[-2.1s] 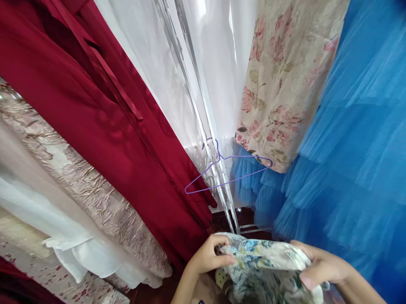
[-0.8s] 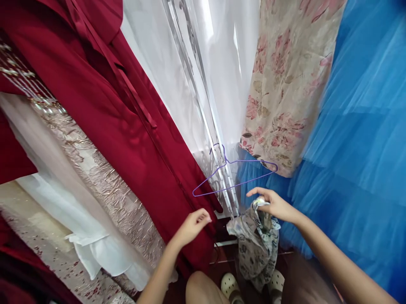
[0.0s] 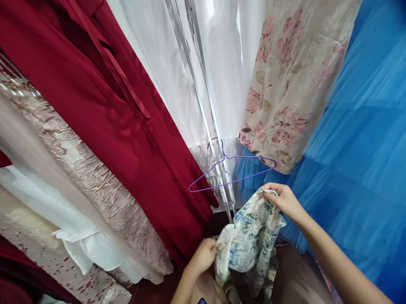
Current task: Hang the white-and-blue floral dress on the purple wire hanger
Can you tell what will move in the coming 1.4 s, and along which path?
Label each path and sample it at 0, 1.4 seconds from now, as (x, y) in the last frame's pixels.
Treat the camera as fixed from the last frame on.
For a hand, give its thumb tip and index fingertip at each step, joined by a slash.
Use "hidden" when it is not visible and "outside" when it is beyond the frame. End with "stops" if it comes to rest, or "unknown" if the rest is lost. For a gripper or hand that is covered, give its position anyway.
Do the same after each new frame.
white-and-blue floral dress: (247, 241) (231, 222)
purple wire hanger: (230, 170) (237, 174)
left hand: (224, 252)/(226, 260) (205, 171)/(209, 168)
right hand: (259, 194)/(257, 195) (253, 195)/(246, 183)

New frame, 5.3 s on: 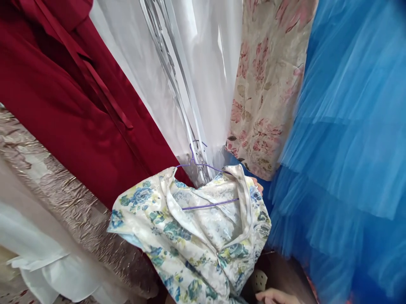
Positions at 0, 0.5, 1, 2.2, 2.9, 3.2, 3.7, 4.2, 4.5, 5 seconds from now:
white-and-blue floral dress: hidden hidden (203, 248) (206, 237) (217, 239) (220, 231) (218, 238) (212, 231) (212, 228) (215, 230)
purple wire hanger: hidden hidden (206, 190) (203, 180) stops

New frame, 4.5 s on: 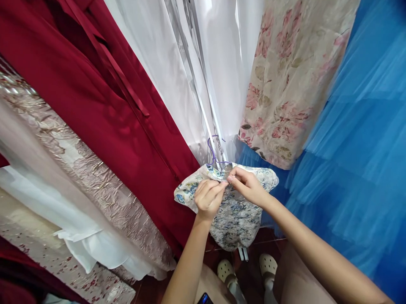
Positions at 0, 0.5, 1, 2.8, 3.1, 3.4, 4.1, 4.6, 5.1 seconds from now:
white-and-blue floral dress: (233, 211) (235, 213) (236, 215) (231, 213) (244, 224) (246, 229) (263, 247) (268, 273) (266, 233)
purple wire hanger: (219, 166) (219, 166) (219, 166) (218, 178) (219, 171) stops
left hand: (225, 187)/(228, 187) (228, 192)/(232, 190) (229, 195)/(234, 194) (187, 193)/(186, 189) (214, 205)/(216, 201) (220, 208)/(222, 206) (274, 284)/(275, 271) (276, 303)/(284, 288) (242, 245)/(243, 246)
right hand: (227, 178)/(231, 183) (229, 178)/(231, 187) (230, 175)/(233, 184) (263, 182)/(261, 177) (267, 190)/(265, 184) (278, 214)/(279, 208) (261, 241)/(256, 233) outside (273, 183)/(269, 181)

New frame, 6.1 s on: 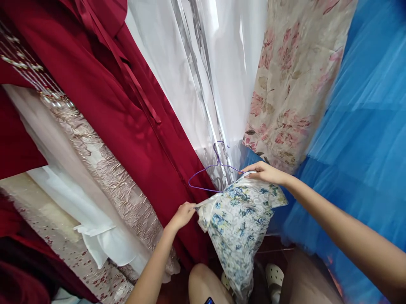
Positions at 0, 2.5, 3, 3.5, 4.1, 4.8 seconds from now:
white-and-blue floral dress: (240, 226) (234, 221) (232, 231) (237, 225) (232, 215) (237, 209)
purple wire hanger: (219, 177) (236, 168) (230, 177) (234, 172) stops
left hand: (196, 209)/(199, 213) (287, 179)/(280, 193) (266, 180)/(283, 196) unknown

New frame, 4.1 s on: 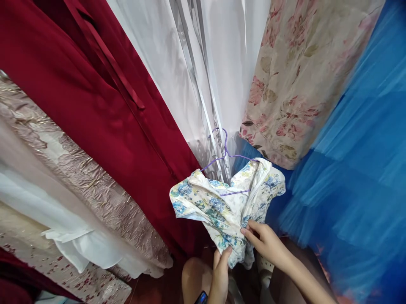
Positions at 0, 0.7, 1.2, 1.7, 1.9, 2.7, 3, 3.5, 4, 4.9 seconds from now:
white-and-blue floral dress: (227, 213) (233, 208) (233, 203) (246, 212) (249, 210) (239, 217) (239, 212) (232, 205) (243, 195) (252, 202)
purple wire hanger: (227, 172) (227, 172) (227, 172) (227, 172) (227, 172) (227, 172) (227, 172) (220, 167) (221, 166) (232, 166)
left hand: (229, 247)/(228, 239) (242, 237)/(250, 234) (250, 240)/(256, 236) (239, 190)/(241, 190) (236, 168)/(235, 168) (231, 184)/(240, 178) (221, 173)/(225, 172) (174, 177)/(169, 179) (192, 181)/(189, 176) (254, 215)/(259, 206)
right hand: (243, 230)/(253, 240) (249, 240)/(263, 253) (247, 240)/(249, 247) (254, 245)/(265, 258) (257, 246)/(270, 258) (234, 182)/(235, 194) (233, 184)/(236, 196) (244, 204)/(247, 216) (246, 237)/(247, 251) (256, 240)/(255, 219)

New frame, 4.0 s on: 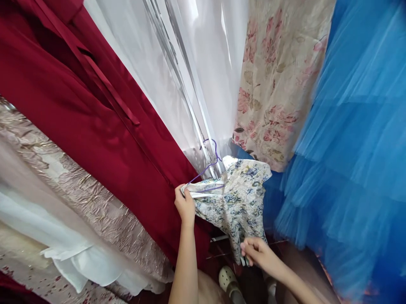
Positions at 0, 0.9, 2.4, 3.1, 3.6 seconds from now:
white-and-blue floral dress: (238, 201) (247, 207) (261, 269) (248, 256) (224, 224)
purple wire hanger: (214, 174) (225, 173) stops
left hand: (187, 190)/(185, 186) (249, 220)/(253, 211) (251, 254)/(254, 259) (197, 230)/(198, 232) (184, 193)/(187, 195)
right hand: (242, 243)/(244, 258) (252, 245)/(251, 224) (271, 244)/(270, 251) (270, 243)/(277, 250) (240, 198)/(230, 179)

